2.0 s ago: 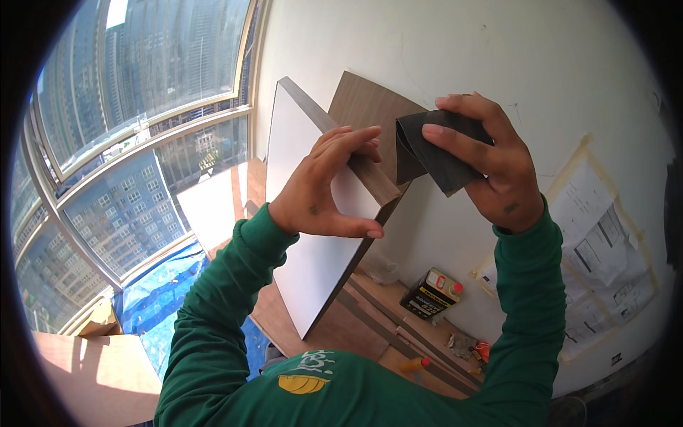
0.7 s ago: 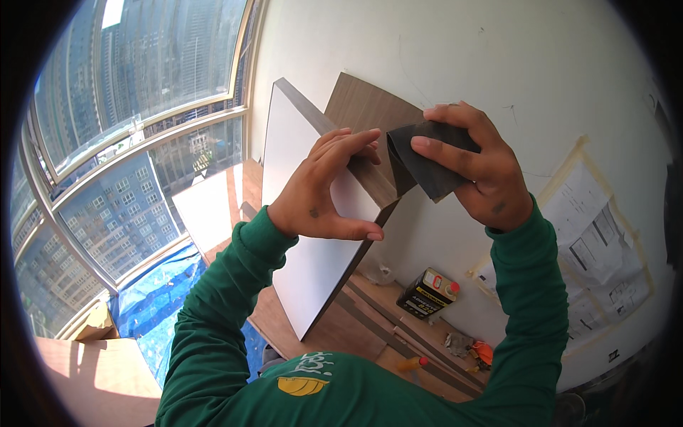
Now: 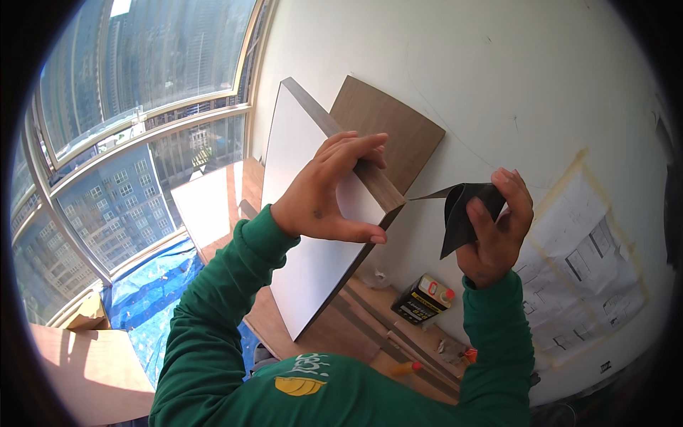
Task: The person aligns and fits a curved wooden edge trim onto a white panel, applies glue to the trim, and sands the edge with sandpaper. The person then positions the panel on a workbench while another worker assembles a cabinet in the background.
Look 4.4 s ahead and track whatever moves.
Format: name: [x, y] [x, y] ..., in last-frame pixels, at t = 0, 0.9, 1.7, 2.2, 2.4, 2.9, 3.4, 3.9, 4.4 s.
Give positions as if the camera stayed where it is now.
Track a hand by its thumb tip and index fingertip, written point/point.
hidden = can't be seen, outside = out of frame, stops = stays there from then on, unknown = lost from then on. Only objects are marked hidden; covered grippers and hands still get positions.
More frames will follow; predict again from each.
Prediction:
white panel with wood-grain edge trim: [315, 224] [308, 211] [308, 213] [307, 213] [308, 212] [304, 215] stops
folded dark sandpaper: [466, 213] [467, 200] [452, 181] [446, 187] [466, 175] [446, 178] [447, 177] [450, 166] [445, 169]
right hand: [464, 220]/[461, 203] [470, 214]/[462, 186] [456, 199]/[454, 167] [446, 209]/[451, 173] [466, 193]/[475, 157] [468, 180]/[433, 164] [470, 178]/[430, 163] [463, 179]/[446, 150] [458, 183]/[442, 154]

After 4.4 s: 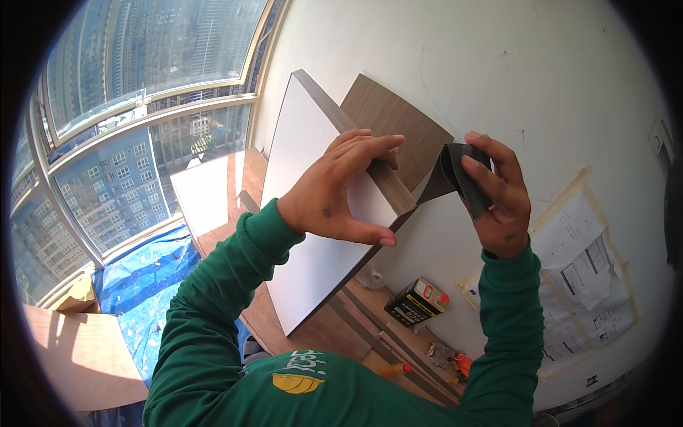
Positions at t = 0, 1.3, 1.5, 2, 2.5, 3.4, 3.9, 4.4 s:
white panel with wood-grain edge trim: [315, 208] [326, 219] [331, 223] [360, 237] [292, 227] [281, 228] [305, 218] [303, 218]
folded dark sandpaper: [459, 176] [436, 235] [432, 243] [437, 278] [439, 385] [426, 368] [430, 351] [430, 351]
left hand: [386, 248]/[400, 136] [388, 247]/[400, 136] [387, 247]/[401, 137] [376, 241]/[380, 131] [324, 79]/[329, 95] [285, 83]/[301, 99] [302, 96]/[318, 116] [321, 103]/[317, 122]
right hand: [470, 191]/[460, 162] [412, 261]/[456, 225] [405, 268]/[449, 236] [415, 292]/[426, 272] [427, 385]/[429, 382] [427, 365]/[425, 379] [426, 366]/[430, 370] [416, 397]/[403, 403]

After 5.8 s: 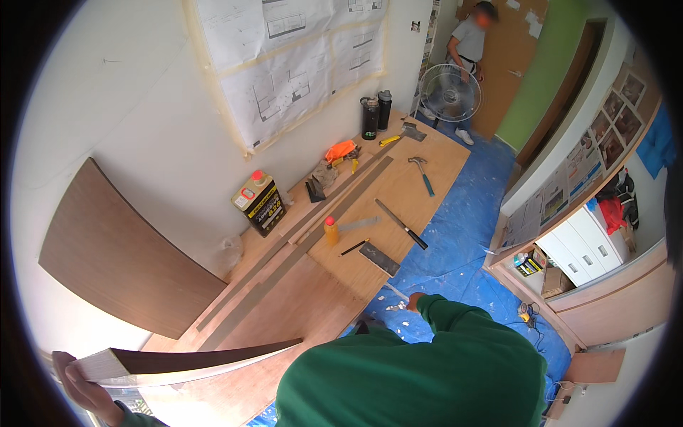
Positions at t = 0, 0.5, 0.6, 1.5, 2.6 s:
white panel with wood-grain edge trim: hidden [173, 365] [176, 364] [177, 348] [179, 358]
right hand: [404, 309]/[411, 308] [396, 346]/[403, 346] [401, 342]/[407, 343] [431, 352]/[434, 356] [431, 352]/[434, 356]

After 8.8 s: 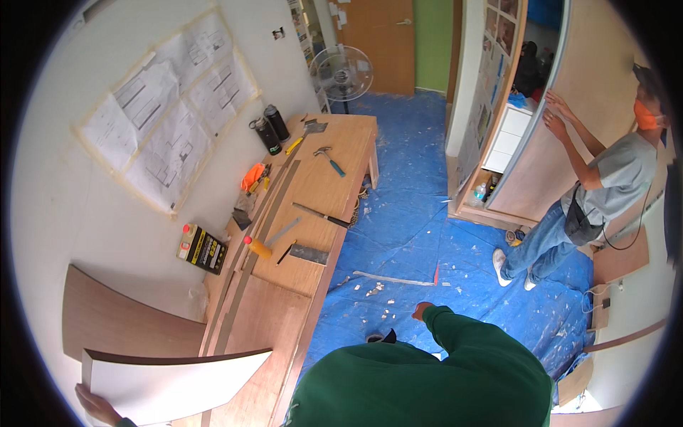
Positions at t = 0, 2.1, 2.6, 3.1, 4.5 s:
white panel with wood-grain edge trim: [171, 386] hidden hidden [179, 392] [126, 380]
right hand: [409, 317]/[417, 316] [425, 328]/[430, 328] [413, 327]/[420, 325] [413, 325]/[420, 325] [187, 362]/[178, 324]

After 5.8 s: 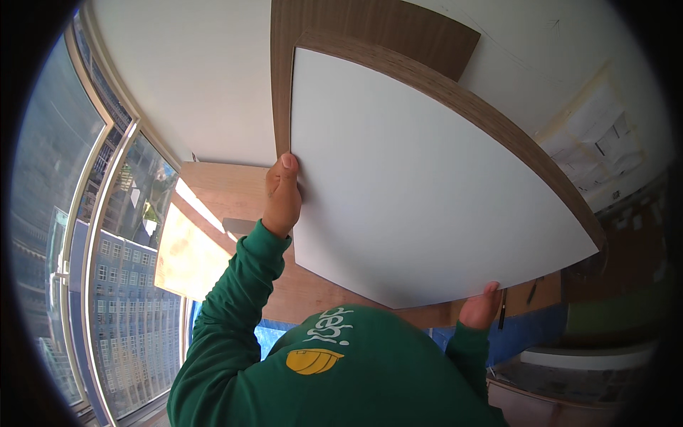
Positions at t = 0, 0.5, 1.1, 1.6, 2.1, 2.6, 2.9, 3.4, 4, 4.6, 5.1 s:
white panel with wood-grain edge trim: [416, 187] [409, 191] [430, 212] [427, 211] [425, 215] [424, 220] [425, 217] [427, 216] [424, 212] [425, 213] [413, 209]
left hand: [277, 152]/[305, 166] [242, 167]/[289, 155] [238, 154]/[263, 137] [245, 153]/[270, 139] [237, 156]/[262, 137] [237, 159]/[259, 140] [235, 160]/[260, 139] [238, 159]/[262, 139] [246, 160]/[265, 144] [255, 161]/[276, 151] [254, 166]/[272, 151]
right hand: [495, 288]/[489, 270] [490, 293]/[482, 287] [474, 285]/[470, 273] [471, 287]/[467, 274] [469, 288]/[465, 277] [467, 291]/[467, 279] [468, 291]/[468, 279] [468, 291]/[467, 279] [469, 289]/[467, 275] [466, 288]/[465, 274] [449, 290]/[450, 277]

